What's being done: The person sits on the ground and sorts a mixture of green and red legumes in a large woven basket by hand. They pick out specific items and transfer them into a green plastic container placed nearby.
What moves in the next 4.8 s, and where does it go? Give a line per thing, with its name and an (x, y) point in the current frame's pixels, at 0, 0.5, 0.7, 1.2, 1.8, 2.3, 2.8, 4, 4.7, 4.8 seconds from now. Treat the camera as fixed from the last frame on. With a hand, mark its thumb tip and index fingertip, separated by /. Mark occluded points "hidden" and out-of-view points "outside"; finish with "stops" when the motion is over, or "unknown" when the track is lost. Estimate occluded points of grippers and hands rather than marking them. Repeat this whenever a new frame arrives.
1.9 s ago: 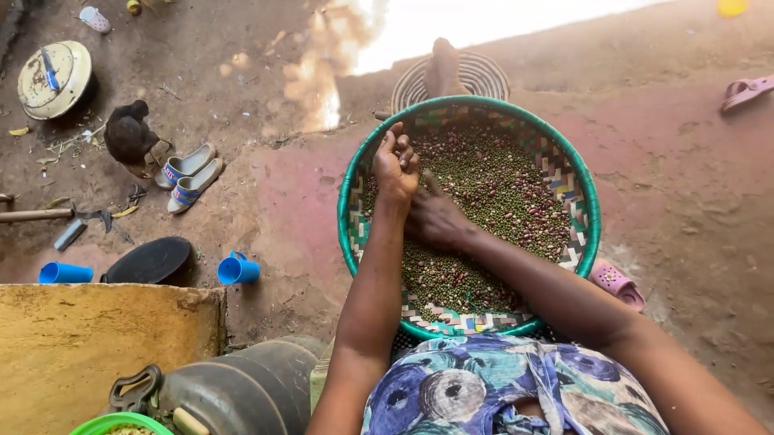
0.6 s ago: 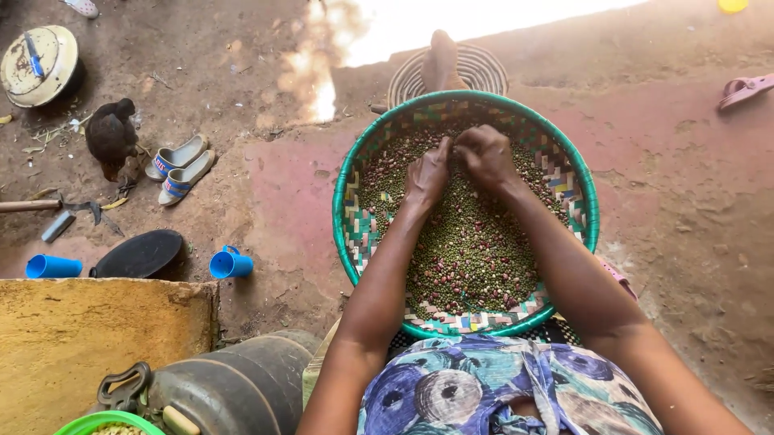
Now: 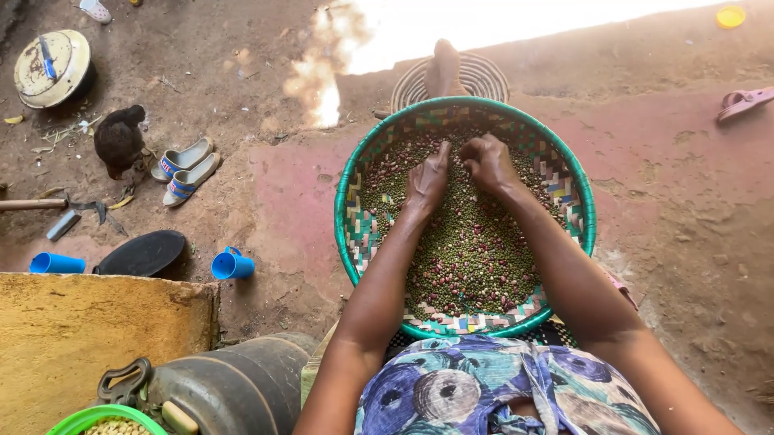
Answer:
handful of red beans: hidden hidden (424, 160) hidden hidden hidden hidden hidden (444, 159) (442, 162)
left hand: (449, 143)/(449, 170) (440, 142)/(444, 143) (421, 147)/(432, 145) (433, 169)/(434, 164) (448, 164)/(440, 159) (447, 159)/(441, 150) (445, 181)/(449, 178) (444, 147)/(445, 169) (433, 138)/(453, 155) (434, 136)/(447, 151)
right hand: (464, 164)/(460, 156) (466, 150)/(462, 145) (479, 146)/(467, 141) (455, 164)/(453, 158) (460, 174)/(457, 164) (469, 167)/(461, 163) (461, 197)/(457, 189) (465, 173)/(465, 167) (451, 142)/(434, 128) (458, 141)/(441, 128)

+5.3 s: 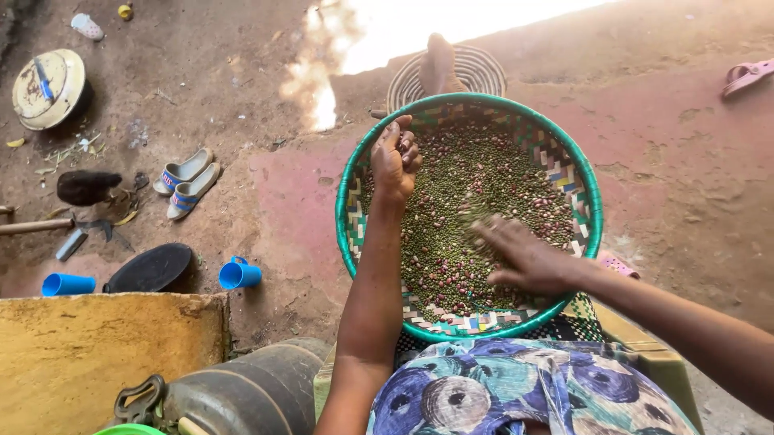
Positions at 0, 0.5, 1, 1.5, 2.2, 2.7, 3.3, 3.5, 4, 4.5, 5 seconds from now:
handful of red beans: (403, 147) (409, 155) (411, 150) hidden hidden hidden hidden (460, 172) (439, 169) (430, 165) hidden
left hand: (395, 123)/(409, 118) (401, 126)/(416, 121) (397, 113)/(418, 133) (450, 145)/(458, 177) (462, 162)/(452, 167) (464, 177)/(461, 176) (459, 158)/(466, 159) (452, 152)/(462, 162) (431, 144)/(438, 144) (418, 132)/(432, 147) (464, 172)/(457, 170)
right hand: (484, 282)/(471, 225) (417, 221)/(407, 193) (502, 224)/(464, 220) (462, 168)/(458, 155) (477, 167)/(473, 156) (474, 159)/(476, 151) (485, 142)/(482, 137) (475, 147)/(468, 135) (464, 166)/(463, 159) (468, 174)/(469, 174) (482, 166)/(483, 168)

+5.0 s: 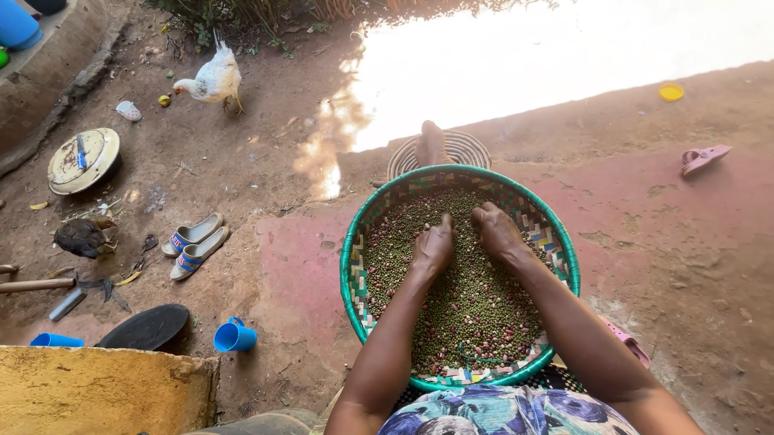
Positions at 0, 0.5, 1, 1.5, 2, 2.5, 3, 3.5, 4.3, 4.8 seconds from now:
left hand: (458, 231)/(452, 229) (440, 217)/(438, 220) (434, 212)/(430, 214) (452, 220)/(446, 222) (420, 195)/(429, 219) (447, 222)/(437, 217) (455, 233)/(444, 228) (456, 236)/(449, 233) (412, 195)/(423, 202) (429, 193)/(442, 198)
right hand: (474, 227)/(475, 228) (477, 218)/(467, 215) (465, 232)/(461, 222) (465, 215)/(463, 212) (466, 228)/(463, 222) (476, 259)/(470, 243) (468, 246)/(469, 237) (468, 244)/(465, 238) (449, 260)/(437, 232) (427, 333)/(412, 326)

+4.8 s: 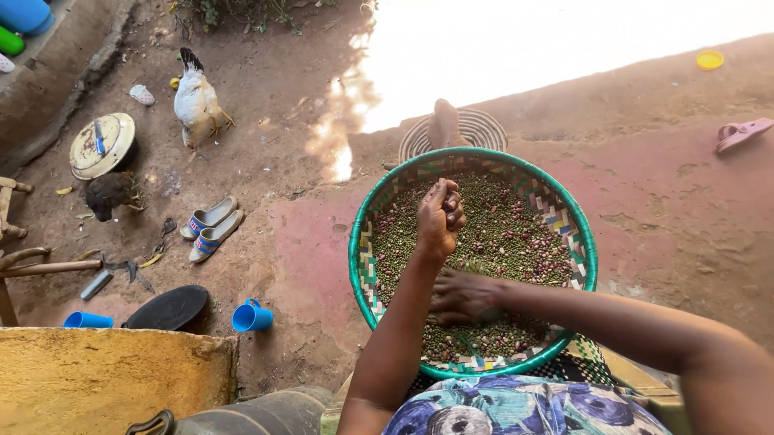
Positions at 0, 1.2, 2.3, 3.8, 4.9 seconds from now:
handful of red beans: (449, 211) (436, 207) hidden (464, 222) hidden
left hand: (440, 180)/(453, 187) (432, 187)/(445, 190) (466, 207)/(471, 202) (456, 195)/(466, 206) (419, 180)/(431, 183)
right hand: (436, 325)/(421, 317) (479, 206)/(475, 197) (476, 214)/(471, 210) (463, 203)/(448, 198) (468, 202)/(464, 192)

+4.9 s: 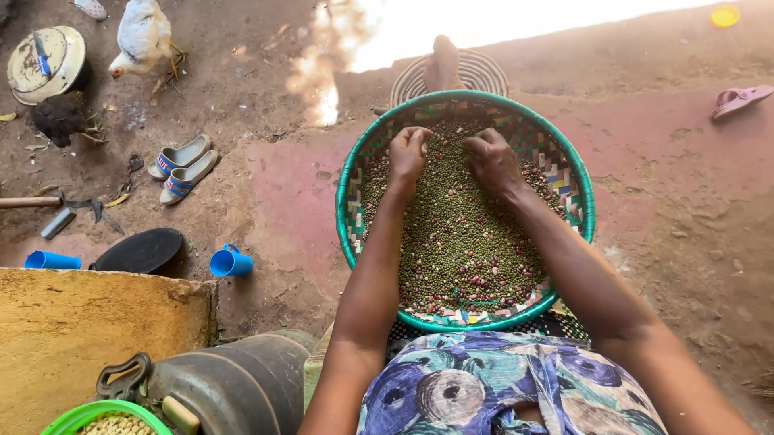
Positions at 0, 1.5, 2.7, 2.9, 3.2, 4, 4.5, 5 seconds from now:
left hand: (417, 129)/(429, 133) (452, 151)/(455, 156) (464, 187)/(471, 183) (464, 183)/(468, 174) (457, 148)/(458, 148) (468, 145)/(471, 163) (451, 135)/(458, 156) (458, 143)/(462, 161)
right hand: (466, 156)/(464, 144) (472, 176)/(471, 161) (478, 182)/(475, 176) (490, 171)/(487, 165) (492, 212)/(487, 205) (478, 198)/(475, 191) (475, 208)/(471, 200) (488, 169)/(488, 159)

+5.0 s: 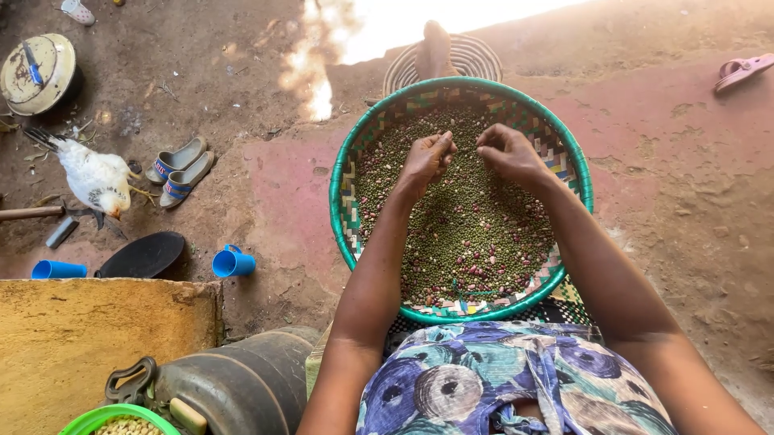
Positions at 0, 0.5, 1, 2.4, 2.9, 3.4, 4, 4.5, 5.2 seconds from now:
handful of red beans: hidden hidden (445, 159) (457, 154) (468, 153) (480, 150) (451, 154) (331, 196) outside
left hand: (448, 130)/(455, 149) (439, 125)/(448, 143) (440, 126)/(457, 148) (447, 129)/(448, 106) (471, 139)/(479, 107) (434, 146)/(455, 125) (432, 125)/(456, 113) (290, 166)/(311, 174) outside
right hand: (481, 155)/(481, 145) (463, 186)/(460, 174) (482, 133)/(480, 127) (462, 134)/(447, 136) (481, 125)/(459, 119) (501, 116)/(479, 97) (463, 137)/(462, 91) (424, 199)/(417, 170) (409, 231)/(429, 218)

